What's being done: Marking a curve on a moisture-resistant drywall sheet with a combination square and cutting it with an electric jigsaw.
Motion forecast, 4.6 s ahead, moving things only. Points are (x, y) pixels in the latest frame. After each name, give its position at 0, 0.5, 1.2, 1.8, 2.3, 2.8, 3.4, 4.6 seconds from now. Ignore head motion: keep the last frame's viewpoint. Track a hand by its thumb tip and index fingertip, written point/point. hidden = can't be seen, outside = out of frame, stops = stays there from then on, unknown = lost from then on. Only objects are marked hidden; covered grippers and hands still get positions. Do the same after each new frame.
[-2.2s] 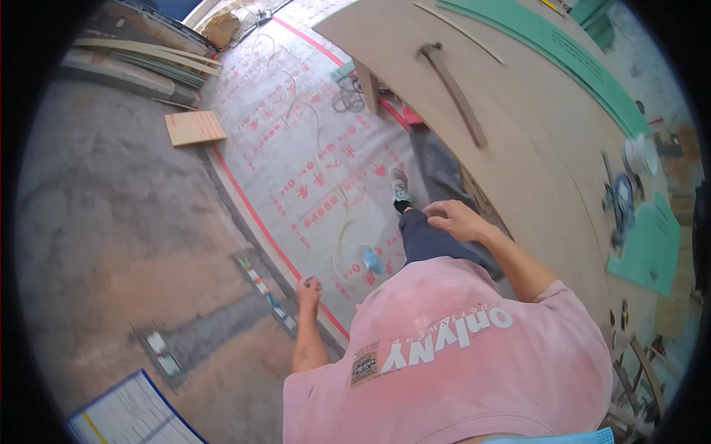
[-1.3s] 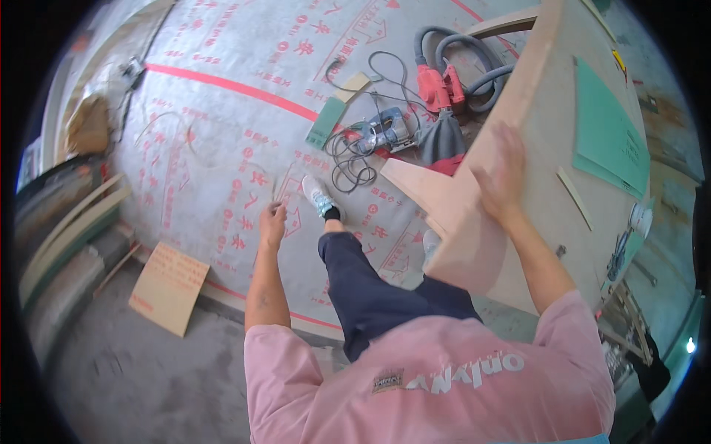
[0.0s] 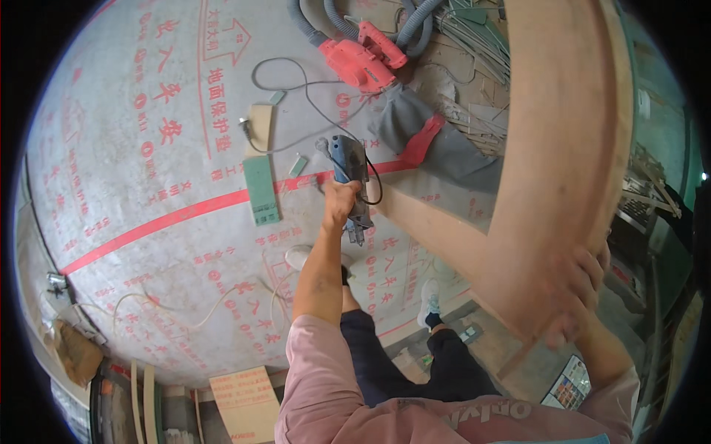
blue electric jigsaw: (350, 178) outside outside outside outside (584, 340) (596, 296) (619, 251)
black jigsaw power cord: (373, 183) (324, 273) (375, 438) outside hidden hidden (555, 303) (599, 244)
left hand: (356, 185)/(355, 188) (330, 363)/(317, 357) outside outside (482, 410)/(471, 403) (563, 320)/(563, 318) (588, 275)/(588, 275) (607, 233)/(605, 234)
right hand: (548, 340)/(551, 286) (512, 307)/(523, 262) (411, 442)/outside outside/(537, 438) (517, 376)/(511, 368) (525, 336)/(518, 327) (570, 306)/(565, 305) (606, 254)/(605, 254)

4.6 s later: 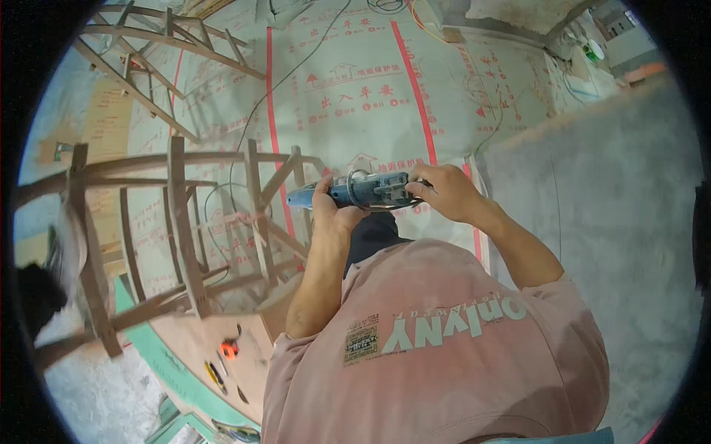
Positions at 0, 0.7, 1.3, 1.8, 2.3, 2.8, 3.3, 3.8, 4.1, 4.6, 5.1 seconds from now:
blue electric jigsaw: (353, 191) (235, 42) (148, 103) (104, 168) (98, 226) (84, 294) (116, 342) (152, 355) (157, 354) (148, 349) (148, 349)
black jigsaw power cord: (387, 204) (256, 35) (172, 75) (116, 136) (87, 186) (99, 225) (130, 242) (132, 249) (119, 264) (95, 285) (75, 286)
left hand: (329, 177)/(340, 176) (225, 53)/(236, 50) (151, 105)/(156, 101) (109, 175)/(113, 172) (98, 236)/(101, 234) (86, 293)/(87, 293) (115, 338)/(116, 337) (149, 344)/(153, 349) (154, 340)/(157, 346) (109, 287)/(114, 301) (91, 272)/(94, 283)
right hand: (413, 188)/(416, 184) (271, 30)/(260, 19) (164, 76)/(151, 82) (105, 145)/(98, 151) (78, 179)/(77, 179) (76, 213)/(77, 212) (75, 236)/(77, 235) (78, 255)/(78, 254) (81, 268)/(81, 267) (82, 287)/(88, 288) (64, 279)/(72, 274)

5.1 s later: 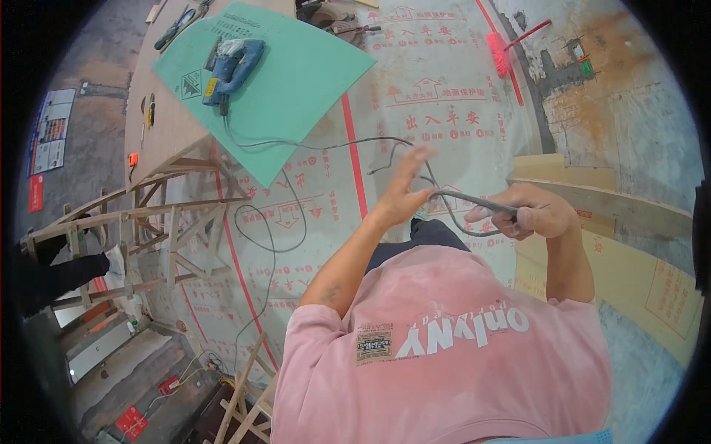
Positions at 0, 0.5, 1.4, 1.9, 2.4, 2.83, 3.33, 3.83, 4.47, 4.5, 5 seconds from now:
black jigsaw power cord: (417, 166) (348, 298) (278, 375) (368, 268) (368, 125) (356, 119) (346, 151) (351, 150) (281, 165) stops
left hand: (434, 190)/(430, 156) (317, 268)/(307, 269) (278, 271)/(277, 276) (321, 246)/(324, 249) (269, 98)/(265, 93) (274, 43)/(260, 39) (271, 39)/(263, 37) (275, 40)/(270, 36) (282, 49)/(282, 37) (285, 48)/(287, 37) (242, 156)/(225, 159)
right hand: (523, 219)/(474, 220) (512, 189)/(514, 180) (321, 293)/(315, 309) (445, 185)/(445, 195) (404, 126)/(400, 133) (354, 106)/(356, 109) (310, 116)/(310, 119) (302, 118)/(303, 120) (363, 128)/(363, 126) (377, 132)/(377, 132) (336, 36)/(331, 46)

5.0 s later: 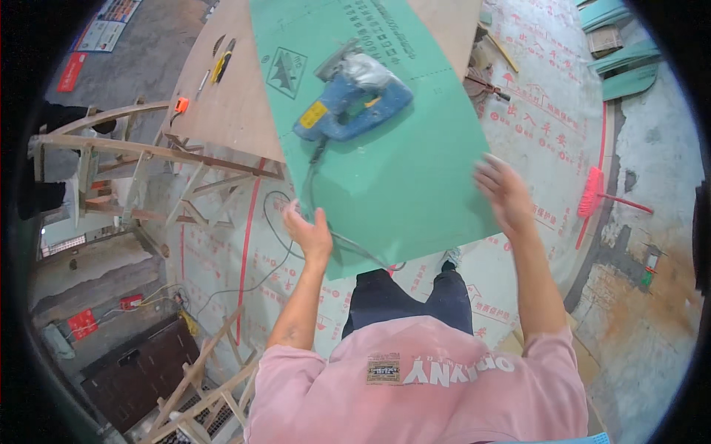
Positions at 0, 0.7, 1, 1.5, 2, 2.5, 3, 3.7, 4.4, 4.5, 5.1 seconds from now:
blue electric jigsaw: (355, 98) (354, 85) (411, 162) (490, 346) (457, 325) (450, 300) (453, 302) (450, 304) (453, 312) (450, 313) (444, 286)
large green drywall sheet: (372, 139) (371, 139) (363, 137) (367, 137) (366, 145) (390, 169) (390, 169) (390, 169) (384, 175) (378, 178) (381, 205)
black jigsaw power cord: (350, 244) (335, 217) (348, 277) (468, 289) (425, 312) hidden hidden hidden hidden hidden hidden
left hand: (318, 211)/(297, 201) (344, 239)/(357, 233) (349, 247)/(361, 247) (316, 232)/(325, 228) (291, 202)/(276, 188) unknown
right hand: (504, 165)/(485, 157) (381, 69)/(379, 70) (463, 120)/(466, 109) (487, 370)/(498, 358) (449, 355)/(460, 341) (443, 337)/(453, 322) (447, 338)/(456, 323) (446, 338)/(456, 329) (457, 349)/(461, 334) (457, 352)/(459, 334) (476, 315)/(468, 296)

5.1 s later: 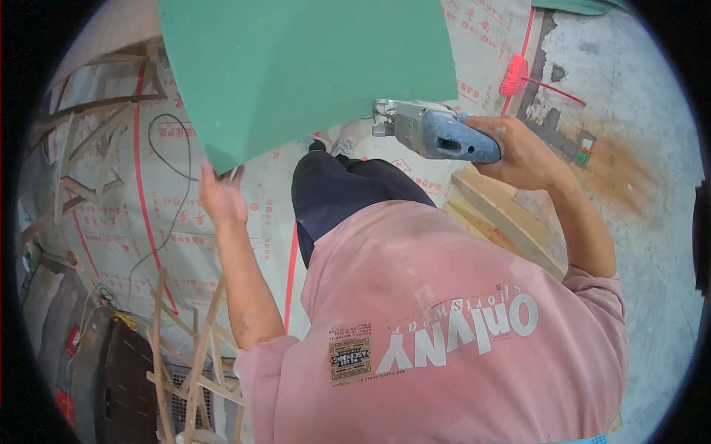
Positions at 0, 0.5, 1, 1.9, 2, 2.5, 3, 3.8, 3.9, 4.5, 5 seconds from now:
large green drywall sheet: (306, 61) (312, 66) (318, 74) (317, 75) (317, 75) (320, 69) stops
left hand: (207, 161)/(212, 153) (220, 146)/(222, 144) (222, 145)/(216, 148) (223, 143)/(218, 145) (223, 142)/(218, 144) (226, 140)/(225, 143) (225, 139)/(223, 142) (226, 143)/(217, 146) (218, 148)/(199, 156) (324, 409)/(331, 357) (191, 146)/(184, 146)
right hand: (485, 163)/(469, 140) (494, 149)/(475, 126) (494, 149)/(472, 123) (494, 148)/(474, 126) (493, 148)/(473, 127) (491, 148)/(473, 123) stops

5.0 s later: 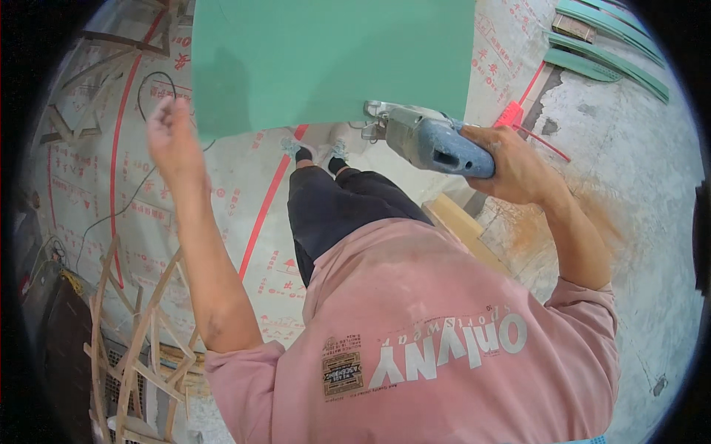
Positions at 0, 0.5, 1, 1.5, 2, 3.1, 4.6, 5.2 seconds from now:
large green drywall sheet: (331, 55) (332, 55) (335, 59) (337, 60) (340, 60) (342, 59) (344, 54) (350, 54)
left hand: (180, 98)/(173, 99) (225, 93)/(216, 94) (227, 92)/(218, 96) (227, 92)/(221, 94) (232, 91)/(222, 93) (238, 91)/(230, 93) (245, 90)/(239, 93) (249, 90)/(242, 92)

